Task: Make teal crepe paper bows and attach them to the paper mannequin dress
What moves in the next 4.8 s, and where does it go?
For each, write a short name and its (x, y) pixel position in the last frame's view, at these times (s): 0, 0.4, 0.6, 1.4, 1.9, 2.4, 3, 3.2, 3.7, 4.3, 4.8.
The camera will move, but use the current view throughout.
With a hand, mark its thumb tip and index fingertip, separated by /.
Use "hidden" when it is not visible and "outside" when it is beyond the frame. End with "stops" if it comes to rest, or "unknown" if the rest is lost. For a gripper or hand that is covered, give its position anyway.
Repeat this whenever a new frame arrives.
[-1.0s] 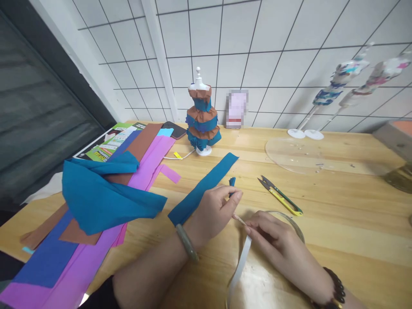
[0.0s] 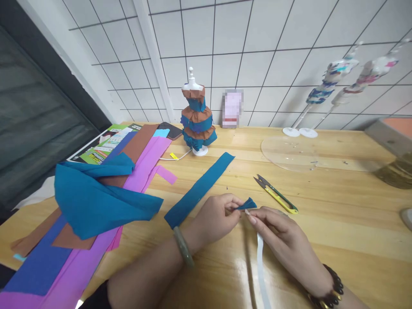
small teal crepe paper bow: (246, 206) (249, 208) (250, 208) (252, 208) (253, 208) (250, 209) (248, 211) (246, 208) (248, 212) (250, 217) (252, 220)
left hand: (242, 212)/(247, 206) (246, 216)/(251, 208) (247, 214)/(252, 209) (247, 213)/(254, 213) (249, 214)/(254, 219) (247, 208)/(249, 218) (247, 207)/(246, 218) (246, 205)/(246, 215) (247, 208)/(250, 217) (249, 214)/(255, 215) (249, 217)/(252, 220)
right hand: (251, 220)/(244, 220) (252, 216)/(247, 222) (253, 216)/(249, 225) (253, 217)/(252, 230) (252, 217)/(254, 231) (249, 217)/(246, 223) (251, 217)/(244, 214) (252, 218)/(244, 211) (251, 219)/(240, 212) (250, 223)/(238, 218) (253, 226)/(245, 230)

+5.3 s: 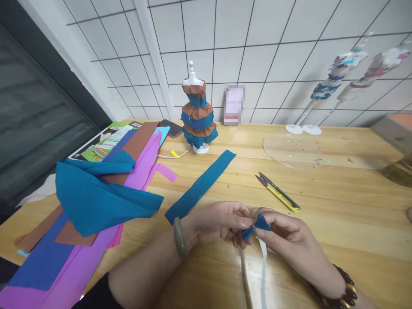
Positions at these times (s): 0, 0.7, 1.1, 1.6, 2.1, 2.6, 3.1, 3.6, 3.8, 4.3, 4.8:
small teal crepe paper bow: (256, 226) (255, 222) (258, 211) (258, 208) (256, 209) (251, 208) (251, 210) (250, 216) (250, 217) (253, 214) (256, 209)
left hand: (253, 223)/(250, 223) (254, 214)/(247, 218) (261, 223)/(258, 215) (250, 211)/(256, 214) (247, 211)/(253, 214) (248, 207)/(250, 217) (252, 210)/(249, 217) (248, 215)/(245, 225) (249, 218)/(243, 227) (250, 215)/(246, 216) (250, 213)/(252, 211)
right hand: (255, 232)/(248, 235) (256, 228)/(248, 229) (256, 217)/(256, 222) (255, 216)/(257, 226) (251, 216)/(252, 223) (254, 216)/(245, 213) (255, 217)/(246, 216) (253, 222)/(251, 223) (253, 221)/(246, 215) (254, 218)/(248, 215) (254, 214)/(252, 215)

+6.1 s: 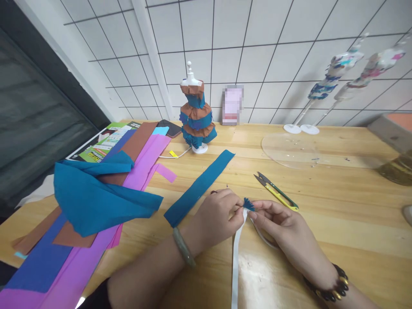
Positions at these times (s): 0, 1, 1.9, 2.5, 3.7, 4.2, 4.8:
small teal crepe paper bow: (247, 205) (236, 204) (237, 208) (245, 222) (247, 230) (236, 207) (229, 194)
yellow and black thread snips: (277, 191) (277, 191) (277, 196) (265, 231) (265, 240) (268, 211) (264, 219)
thin tape roll with trailing white backing strip: (263, 237) (254, 236) (269, 233) (272, 246) (273, 266) (267, 251) (265, 243)
left hand: (240, 209)/(243, 212) (235, 205)/(235, 210) (242, 208)/(236, 208) (251, 222)/(244, 222) (256, 233)/(247, 231) (240, 204)/(238, 212) (232, 192)/(231, 194)
right hand: (251, 214)/(251, 208) (246, 226)/(241, 232) (287, 197)/(277, 193) (273, 237)/(271, 239) (268, 241)/(269, 248) (270, 217)/(259, 207) (264, 223)/(262, 226)

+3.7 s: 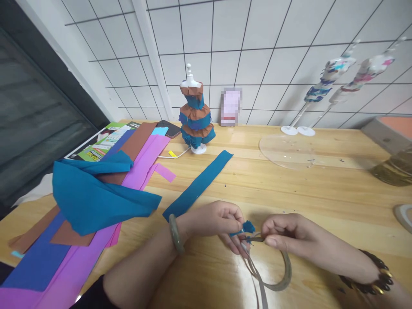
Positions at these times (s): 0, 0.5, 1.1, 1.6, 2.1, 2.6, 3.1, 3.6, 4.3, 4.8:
small teal crepe paper bow: (244, 228) (233, 206) (227, 193) (216, 181) (232, 191) (245, 212) (243, 211) (243, 212) (241, 209) (242, 213)
yellow and black thread snips: (261, 238) (264, 209) (261, 218) (258, 224) (307, 188) (313, 193) stops
thin tape roll with trailing white backing strip: (268, 262) (263, 248) (261, 240) (265, 249) (298, 193) stops
left hand: (252, 231)/(244, 229) (238, 203)/(236, 211) (230, 191)/(229, 194) (218, 179)/(218, 182) (232, 188)/(232, 193) (248, 208)/(245, 220) (243, 207)/(242, 218) (243, 210)/(242, 219) (242, 205)/(243, 217) (239, 195)/(245, 210)
right hand: (264, 239)/(266, 246) (266, 216)/(256, 207) (261, 222)/(259, 225) (272, 228)/(264, 232) (303, 188)/(309, 182) (249, 215)/(244, 193) (248, 219)/(243, 201) (247, 212)/(244, 211) (243, 213)/(241, 213) (240, 218)/(242, 218)

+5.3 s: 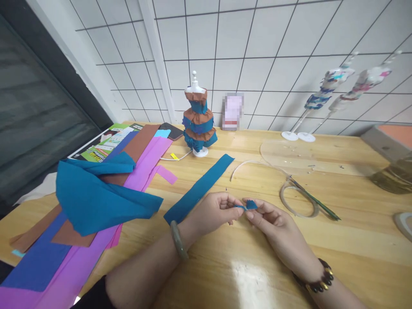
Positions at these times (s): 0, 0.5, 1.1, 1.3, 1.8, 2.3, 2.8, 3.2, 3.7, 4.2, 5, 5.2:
small teal crepe paper bow: (247, 206) (249, 206) (247, 208) (247, 208) (245, 205) (245, 207) (249, 208) (249, 208) (247, 209) (243, 215) (245, 210) (247, 209)
left hand: (247, 211)/(244, 210) (251, 212)/(246, 213) (247, 215)/(246, 207) (246, 215)/(247, 207) (245, 213)/(245, 204) (246, 214)/(245, 205) (241, 210)/(242, 200) (239, 211)/(243, 202) (238, 212)/(241, 196) (239, 210)/(240, 194) (243, 209)/(241, 192) (243, 208)/(241, 192)
right hand: (246, 212)/(243, 206) (249, 209)/(248, 192) (248, 208)/(248, 193) (248, 209)/(248, 193) (248, 210)/(249, 190) (249, 209)/(249, 191) (251, 207)/(251, 192) (251, 207)/(250, 191) (250, 207)/(249, 191) (245, 213)/(243, 196) (246, 213)/(244, 195) (248, 211)/(249, 194)

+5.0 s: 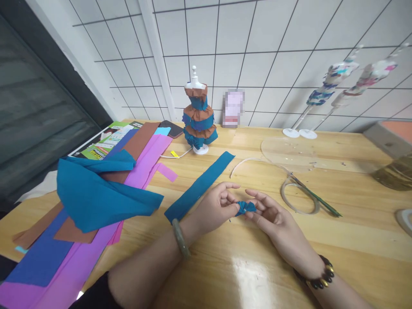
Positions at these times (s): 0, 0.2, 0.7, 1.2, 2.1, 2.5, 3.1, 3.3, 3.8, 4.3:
left hand: (244, 206)/(241, 189) (244, 205)/(241, 189) (250, 214)/(245, 192) (245, 210)/(242, 191) (249, 214)/(247, 194) (253, 217)/(247, 191) (250, 215)/(241, 185) (249, 216)/(244, 185) (242, 203)/(238, 180) (243, 203)/(238, 182)
right hand: (246, 210)/(245, 192) (249, 208)/(249, 191) (251, 204)/(253, 188) (254, 204)/(255, 186) (257, 204)/(256, 187) (252, 203)/(253, 189) (253, 203)/(254, 186) (254, 204)/(256, 187) (247, 212)/(244, 193) (250, 212)/(246, 194)

